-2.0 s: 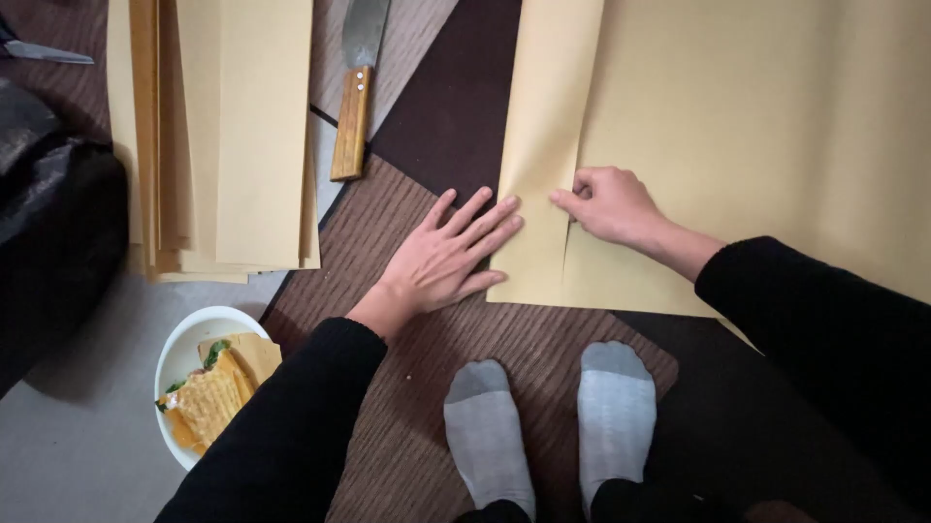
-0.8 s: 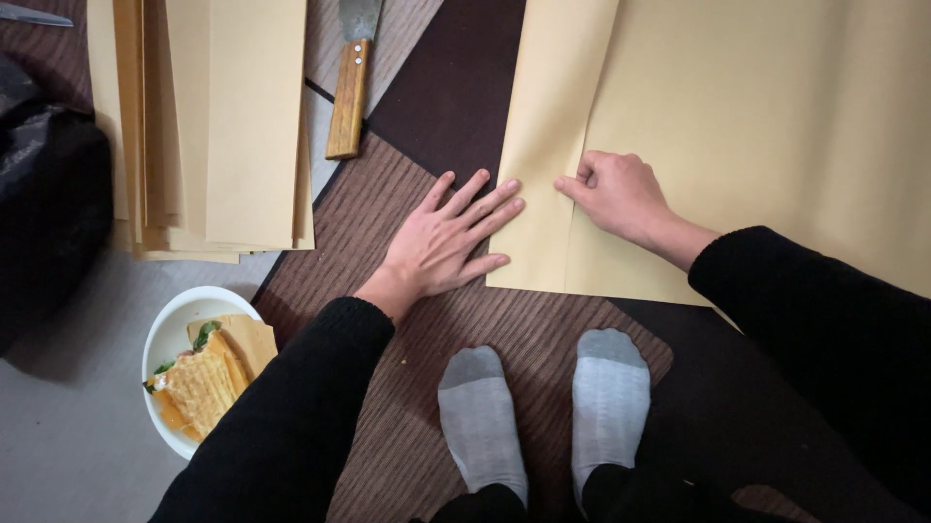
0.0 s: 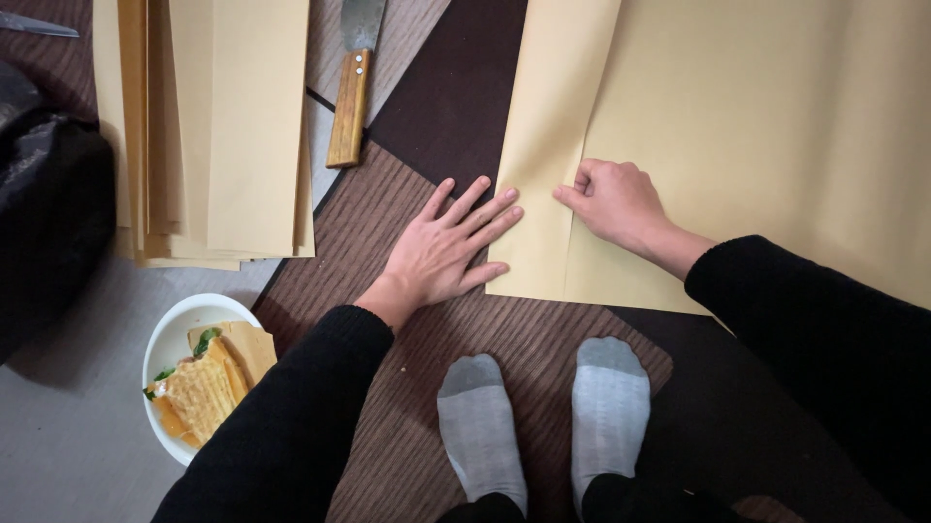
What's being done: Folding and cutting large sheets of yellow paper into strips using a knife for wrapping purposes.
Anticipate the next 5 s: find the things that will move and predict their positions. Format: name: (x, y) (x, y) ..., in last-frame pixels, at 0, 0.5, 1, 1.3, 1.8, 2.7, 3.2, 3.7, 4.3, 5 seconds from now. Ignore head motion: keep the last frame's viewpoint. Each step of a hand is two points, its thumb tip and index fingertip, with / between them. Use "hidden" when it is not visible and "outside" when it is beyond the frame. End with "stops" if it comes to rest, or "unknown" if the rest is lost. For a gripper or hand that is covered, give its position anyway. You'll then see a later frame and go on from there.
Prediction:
large yellow paper sheet: (723, 131) (722, 135) (721, 135) (725, 126) (724, 110) (713, 106) (712, 107) (707, 110) (701, 119) (692, 120)
left hand: (508, 271)/(523, 210) (506, 274)/(520, 214) (507, 274)/(519, 213) (507, 275)/(519, 215) (505, 275)/(517, 216) (505, 277)/(518, 219) (497, 279)/(514, 221) (493, 279)/(510, 222) (474, 252)/(515, 220) (456, 348)/(499, 314)
right hand: (554, 191)/(579, 200) (557, 191)/(581, 200) (558, 192)/(581, 201) (556, 194)/(581, 202) (509, 226)/(502, 204) (504, 224)/(490, 190) (509, 168)/(493, 133) (506, 162)/(489, 131) (497, 184)/(491, 133) (497, 185)/(490, 133)

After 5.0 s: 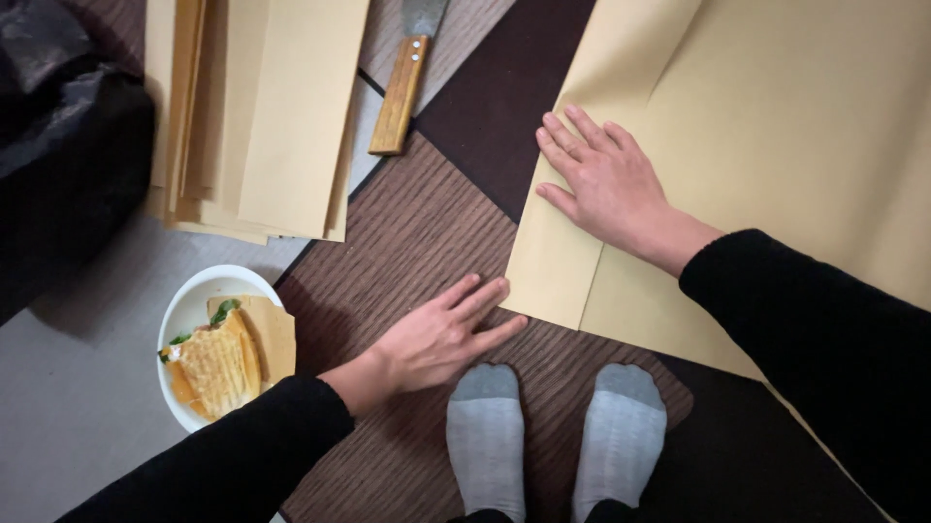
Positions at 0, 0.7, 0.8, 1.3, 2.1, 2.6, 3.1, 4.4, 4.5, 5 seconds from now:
large yellow paper sheet: (759, 151) (795, 120) (800, 115) (798, 100) (799, 91) (806, 96) (809, 84) (794, 67) (790, 64) (780, 64)
left hand: (474, 349)/(522, 322) (505, 258)/(535, 219) (509, 251)/(542, 209) (515, 256)/(538, 210) (512, 259)/(535, 213) (515, 257)/(537, 214) (517, 259)/(535, 216) (554, 143)/(572, 82) stops
right hand: (539, 189)/(539, 135) (534, 217)/(521, 160) (540, 209)/(520, 160) (538, 209)/(523, 169) (553, 134)/(543, 89) (548, 199)/(527, 163) (564, 105)/(550, 57) (572, 73)/(554, 27) (575, 65)/(556, 25) outside

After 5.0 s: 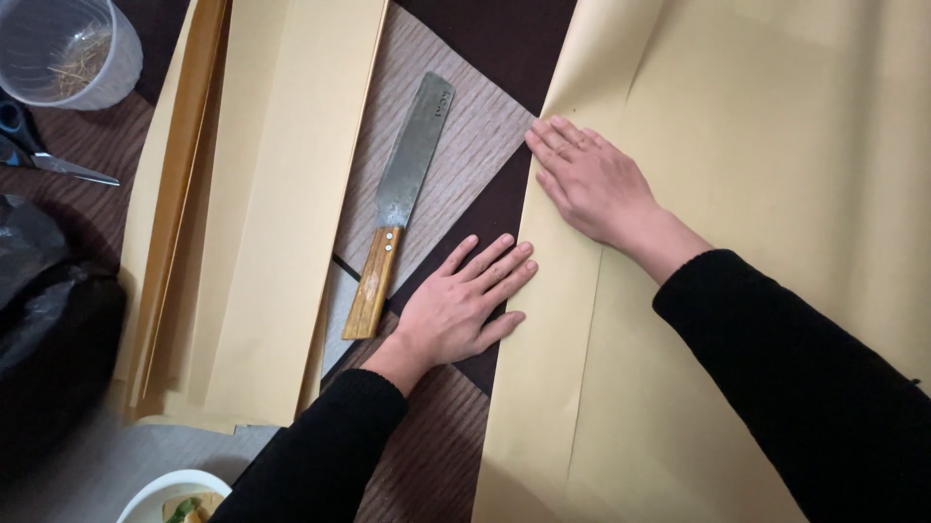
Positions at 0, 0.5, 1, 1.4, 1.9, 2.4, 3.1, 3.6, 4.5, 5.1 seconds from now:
large yellow paper sheet: (730, 253) (731, 238) (744, 211) (752, 203) (746, 193) (748, 183) (736, 181) (741, 176) (725, 170) (729, 201)
right hand: (537, 178)/(527, 139) (526, 210)/(526, 164) (537, 164)/(530, 123) (546, 107)/(544, 67) (519, 155)/(541, 101) (527, 74)/(548, 28) (520, 90)/(548, 42) (523, 53)/(548, 7) outside (502, 141)/(532, 85)

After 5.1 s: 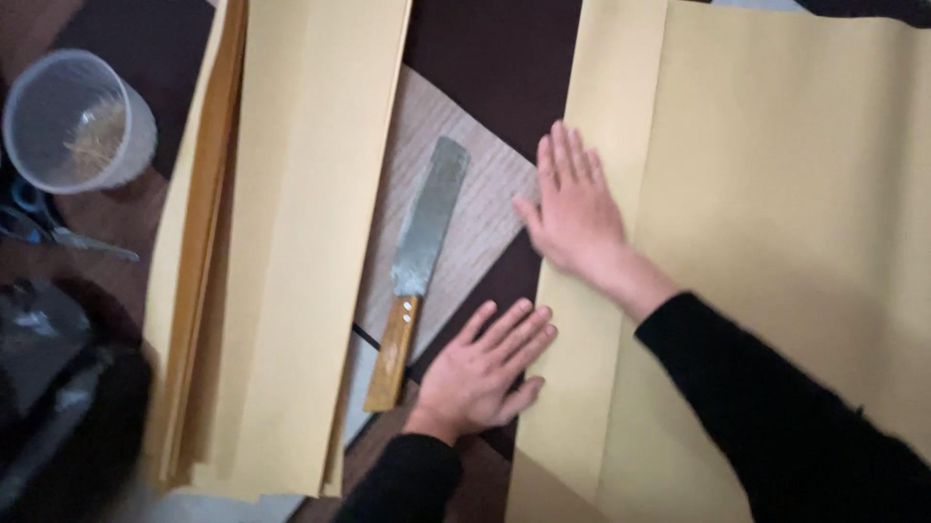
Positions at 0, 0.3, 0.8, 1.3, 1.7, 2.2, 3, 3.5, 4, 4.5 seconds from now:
large yellow paper sheet: (749, 269) (771, 299) (800, 340) (792, 366) (813, 339) (782, 352) (776, 353) (761, 352) (751, 363) (747, 364)
knife with wooden handle: (415, 272) (415, 272) (415, 272) (415, 272) (415, 272) (415, 272) (410, 272) (435, 453) outside outside
left hand: (541, 382)/(554, 328) (543, 384)/(540, 337) (532, 394)/(536, 355) outside (505, 492)/(514, 443) (494, 513)/(503, 466) (411, 346)/(395, 294) (438, 514)/(411, 466) outside outside
right hand: (514, 196)/(543, 137) (485, 312)/(518, 245) (491, 319)/(522, 257) (500, 317)/(526, 251) (521, 383)/(522, 316) (506, 378)/(521, 314) (503, 393)/(532, 313) (505, 397)/(532, 318) (511, 382)/(532, 311) (508, 384)/(529, 312)

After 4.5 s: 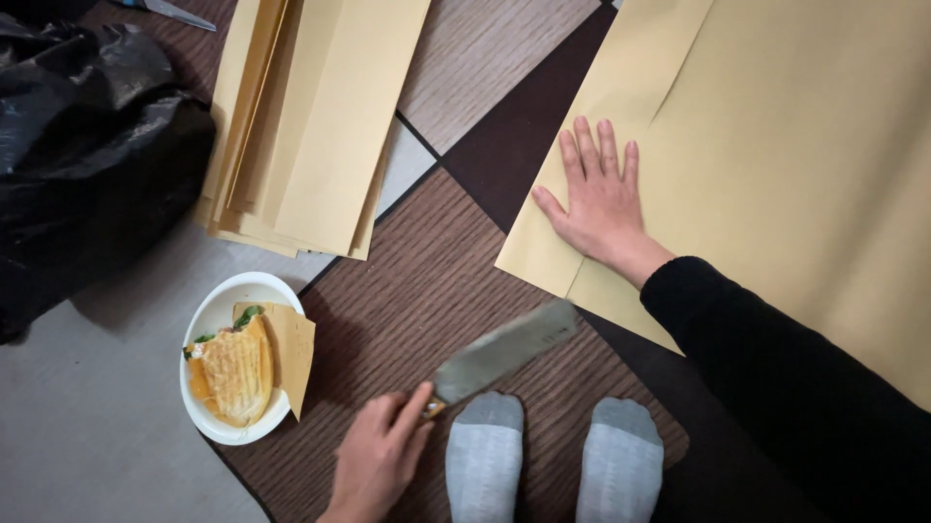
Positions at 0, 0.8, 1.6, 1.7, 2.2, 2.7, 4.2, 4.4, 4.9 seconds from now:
large yellow paper sheet: (764, 163) (749, 163) (736, 161) (737, 160) (734, 161) (737, 161) (737, 180) stops
knife with wooden handle: (463, 378) (473, 350) (464, 334) (462, 335) (460, 333) (464, 315) (461, 334) stops
left hand: (430, 427)/(425, 384) (460, 395)/(443, 365) (457, 379)/(438, 354) (456, 381)/(436, 355) (452, 377)/(434, 351) (454, 358)/(437, 331) (451, 378)/(436, 351) stops
right hand: (535, 187)/(563, 129) (539, 186)/(566, 128) (539, 189)/(565, 129) (538, 188)/(565, 128) (538, 188)/(565, 128) (539, 188)/(566, 128) (550, 165)/(577, 106) stops

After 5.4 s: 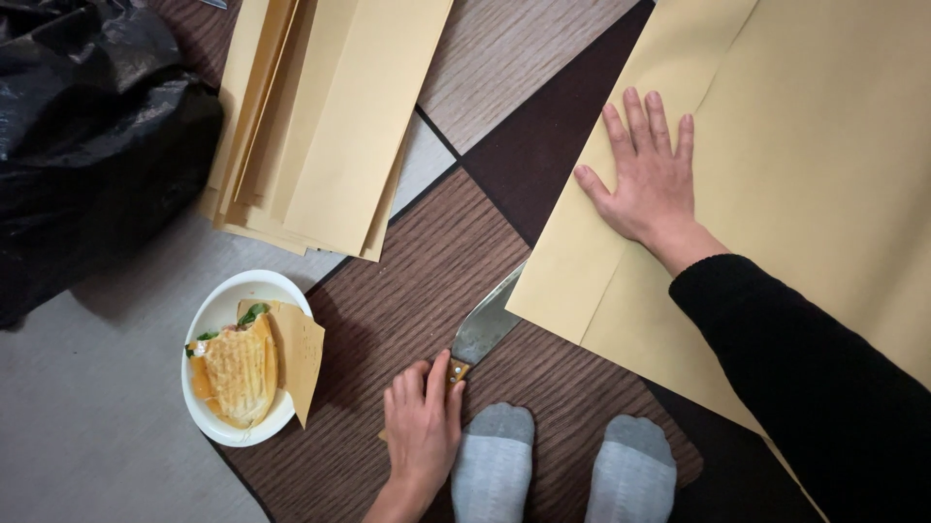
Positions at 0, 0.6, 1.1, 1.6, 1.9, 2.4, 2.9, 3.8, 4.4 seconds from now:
large yellow paper sheet: (771, 196) (775, 200) (780, 199) (784, 211) (784, 207) (768, 207) (766, 207) (770, 204) (782, 202)
knife with wooden handle: (473, 340) (480, 319) (488, 298) (485, 317) (483, 319) (488, 313) (485, 318) (495, 290) (505, 265)
left hand: (460, 385)/(443, 355) (466, 364)/(450, 336) (475, 339)/(460, 311) (471, 362)/(455, 333) (468, 364)/(453, 333) (475, 355)/(459, 325) (472, 363)/(456, 334) (482, 331)/(466, 303) (490, 305)/(475, 276)
right hand: (577, 166)/(607, 101) (582, 164)/(608, 102) (584, 163)/(608, 104) (577, 182)/(600, 124) (594, 129)/(613, 87) (599, 122)/(626, 64) (600, 120)/(628, 59) (604, 115)/(628, 58) (608, 112)/(628, 60)

